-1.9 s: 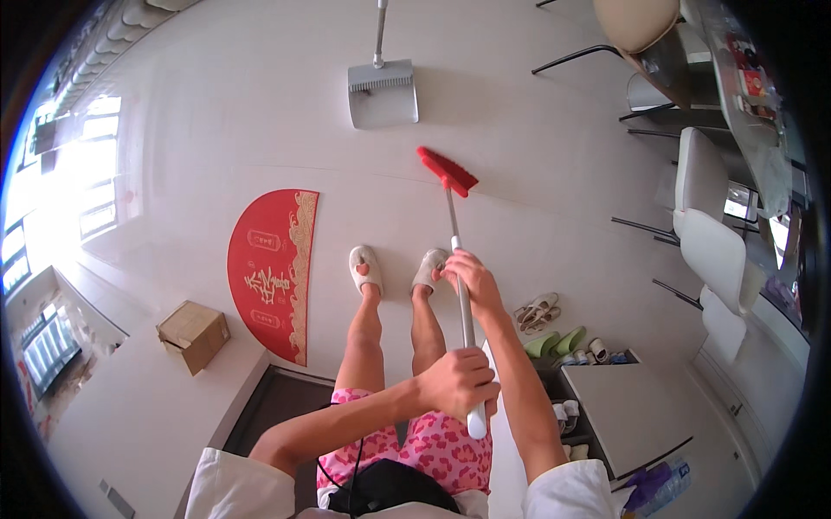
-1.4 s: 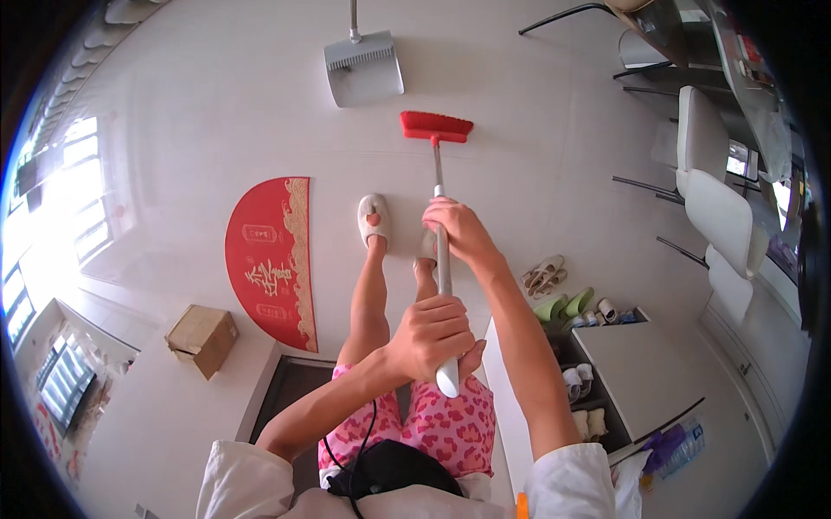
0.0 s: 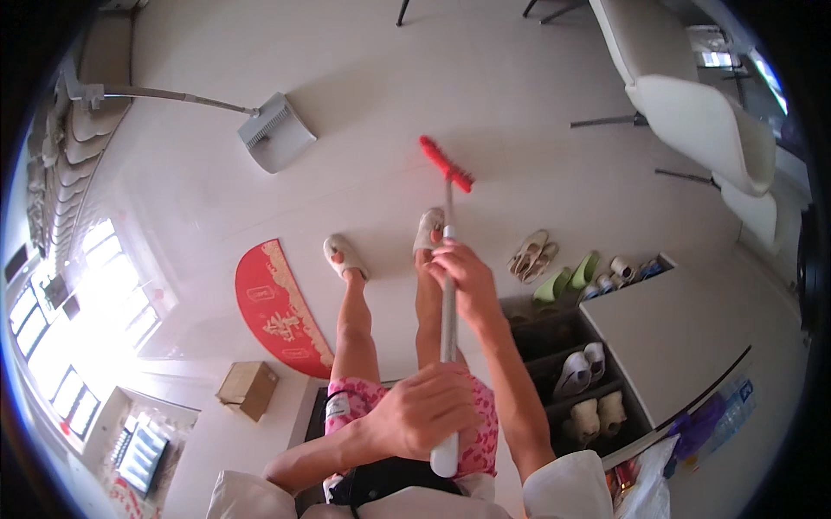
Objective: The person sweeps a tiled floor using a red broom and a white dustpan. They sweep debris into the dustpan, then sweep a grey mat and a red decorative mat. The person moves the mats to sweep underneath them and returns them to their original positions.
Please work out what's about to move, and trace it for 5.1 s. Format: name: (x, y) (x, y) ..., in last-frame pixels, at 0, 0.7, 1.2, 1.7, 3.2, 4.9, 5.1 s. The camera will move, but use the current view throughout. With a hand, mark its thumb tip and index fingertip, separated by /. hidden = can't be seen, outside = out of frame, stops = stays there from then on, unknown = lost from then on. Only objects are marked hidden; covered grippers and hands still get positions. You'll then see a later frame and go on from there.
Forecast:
red broom with long handle: (447, 165) (393, 179) (347, 228) (340, 257) (350, 183) (375, 233) (365, 255)
white long-handled dustpan: (277, 132) (277, 132) (277, 132) (277, 132) (277, 132) (298, 143) (315, 158)
left hand: (465, 416)/(467, 412) (330, 370)/(330, 367) (283, 426)/(288, 427) (255, 390)/(257, 389) (213, 354)/(219, 353) (203, 81)/(206, 92) (227, 108)/(228, 119)
right hand: (431, 268)/(440, 263) (372, 245)/(377, 243) (353, 303)/(360, 299) (309, 281)/(314, 279) (311, 248)/(306, 252) (291, 329)/(291, 322) (292, 308)/(287, 304)

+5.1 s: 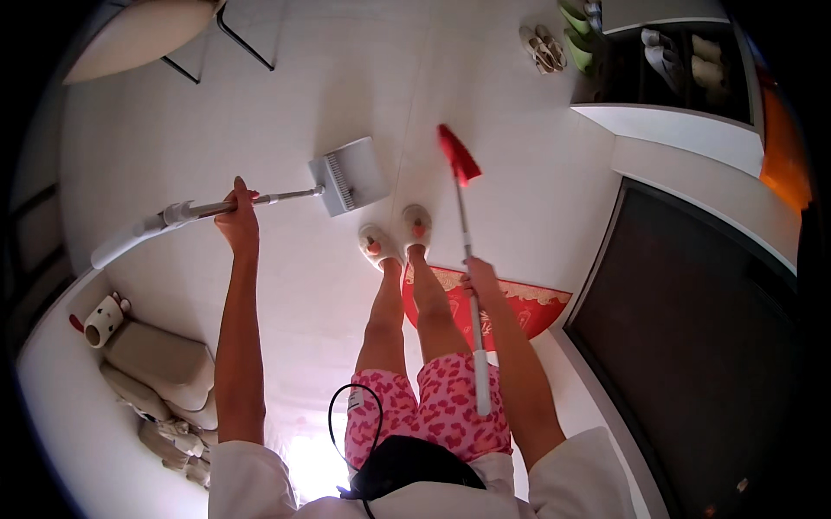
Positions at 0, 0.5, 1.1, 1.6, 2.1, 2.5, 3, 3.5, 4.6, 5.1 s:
red broom with long handle: (457, 156) (406, 112) (435, 151) (438, 387) (303, 436) (328, 419) (383, 443) (434, 441) (444, 413) (417, 387)
white long-handled dustpan: (349, 178) (344, 180) (339, 179) (346, 177) (332, 187) (363, 230) (392, 293) (398, 317) (362, 340) (334, 329)
left hand: (240, 179)/(252, 193) (241, 175)/(255, 188) (241, 208)/(243, 221) (251, 199)/(251, 208) (249, 240)/(249, 237) (271, 298)/(270, 295) (333, 346)/(330, 338) (344, 387)/(336, 387) (300, 424)/(298, 424) (263, 417)/(263, 415)
right hand: (469, 258)/(463, 263) (456, 248)/(448, 255) (464, 315)/(452, 329) (360, 443)/(350, 441) (273, 444)/(265, 443) (286, 427)/(279, 427) (336, 443)/(331, 445) (386, 451)/(380, 455) (398, 439)/(394, 445) (371, 397)/(370, 401)

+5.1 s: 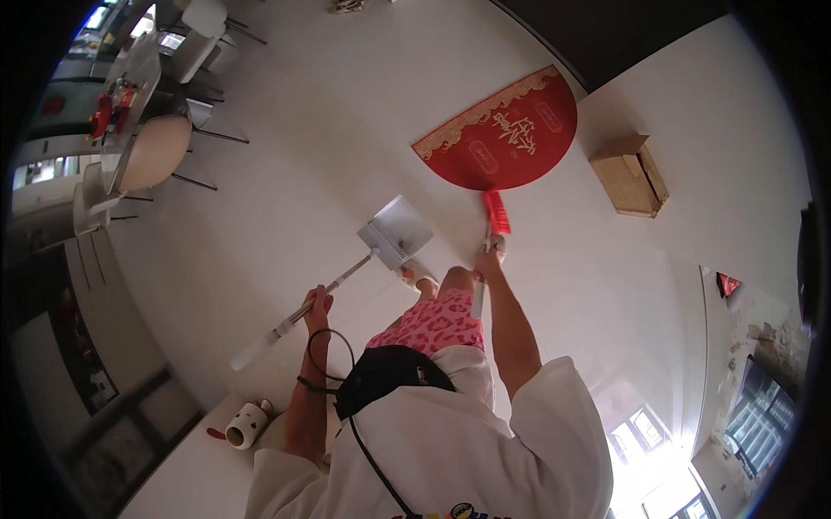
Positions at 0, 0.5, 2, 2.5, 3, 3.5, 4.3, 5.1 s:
red broom with long handle: (496, 213) (501, 201) (454, 153) (360, 148) (292, 73) (267, 95) (346, 109) (345, 112)
white long-handled dustpan: (395, 232) (349, 225) (336, 150) (289, 144) (279, 126) (266, 130) (261, 151) (304, 138)
left hand: (318, 285)/(324, 291) (293, 270)/(299, 275) (264, 170)/(266, 177) (233, 168)/(237, 174) (220, 187)/(226, 191) (223, 207)/(230, 209) (232, 185)/(234, 188) (271, 151)/(271, 156)
right hand: (470, 262)/(474, 268) (497, 257)/(492, 268) (427, 225)/(429, 236) (372, 215)/(370, 227) (315, 141)/(324, 136) (314, 123)/(320, 120) (398, 172)/(403, 181) (367, 218)/(363, 226)

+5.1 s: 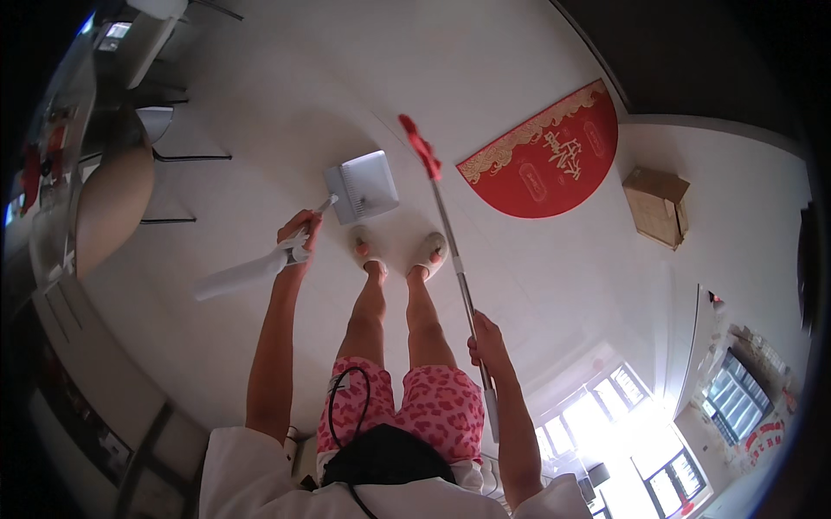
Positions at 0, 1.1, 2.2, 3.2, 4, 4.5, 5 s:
red broom with long handle: (421, 148) (552, 264) (432, 209) (558, 322) (564, 300) (579, 307) (564, 287)
left hand: (319, 216)/(318, 223) (315, 213)/(313, 215) (284, 249)/(285, 245) (328, 265)/(330, 266) (437, 193)/(428, 192) (476, 168)/(470, 167) (425, 214)/(420, 211)
right hand: (478, 316)/(468, 320) (514, 323)/(507, 326) (454, 324)/(454, 328) (537, 359)/(530, 366) (531, 346)/(524, 347) (561, 350)/(557, 357) (539, 334)/(537, 342)

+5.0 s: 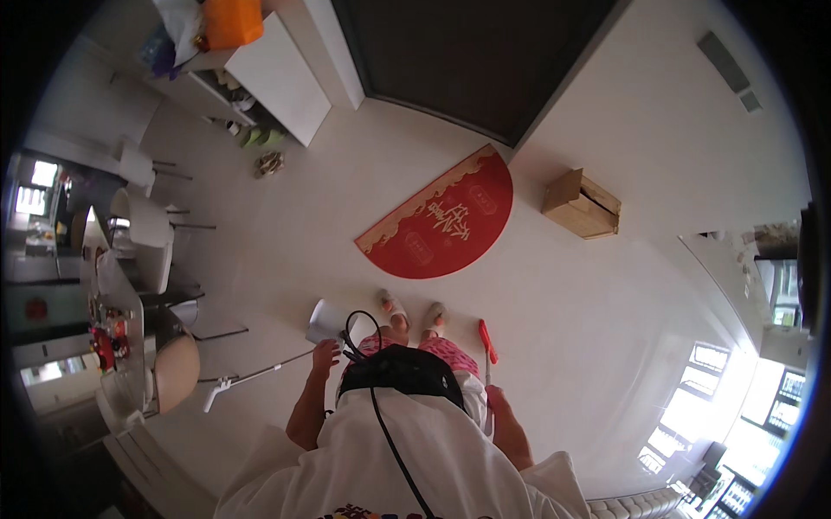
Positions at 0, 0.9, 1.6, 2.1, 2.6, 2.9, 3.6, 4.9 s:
red broom with long handle: (488, 341) hidden (475, 225) (484, 238) (473, 249) (470, 244) (454, 240) (411, 209)
left hand: (334, 341)/(335, 340) (305, 327)/(311, 327) (319, 286)/(323, 288) (335, 194)/(339, 198) (344, 184)/(348, 188) (319, 227)/(324, 228) (283, 217)/(288, 219) (272, 214)/(276, 216)
right hand: (482, 387)/(484, 393) (470, 353)/(472, 360) (484, 287)/(484, 292) (479, 287)/(476, 294) (471, 296)/(468, 303) (471, 278)/(469, 286) (450, 287)/(448, 290) (404, 246)/(403, 251)

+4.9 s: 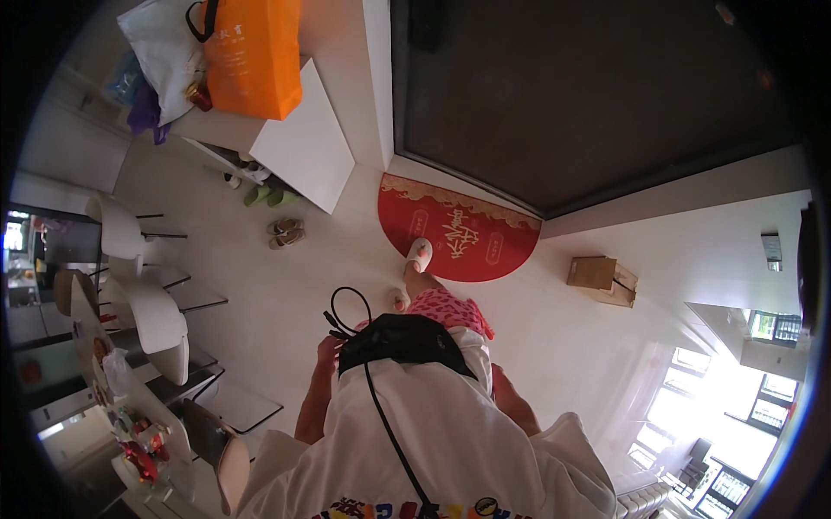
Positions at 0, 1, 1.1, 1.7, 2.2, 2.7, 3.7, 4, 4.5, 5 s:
red broom with long handle: (487, 327) (495, 364) (495, 361) (495, 321) (498, 302) (499, 287) (515, 277) (456, 248) (358, 210) (329, 253)
left hand: (337, 334)/(339, 334) (341, 310)/(344, 307) (341, 308)/(344, 305) (350, 307)/(354, 307) (384, 278)/(386, 281) (387, 354)/(391, 353) (392, 353)/(396, 352) (368, 346)/(372, 342) (400, 282)/(380, 266) (404, 281)/(396, 283)
right hand: (483, 366)/(482, 370) (393, 254)/(393, 260) (396, 256)/(397, 262) (486, 372)/(483, 378) (514, 366)/(512, 372) (528, 356)/(532, 359) (555, 322)/(556, 329) (546, 303)/(549, 306) (422, 226)/(430, 228) (378, 267)/(380, 267)

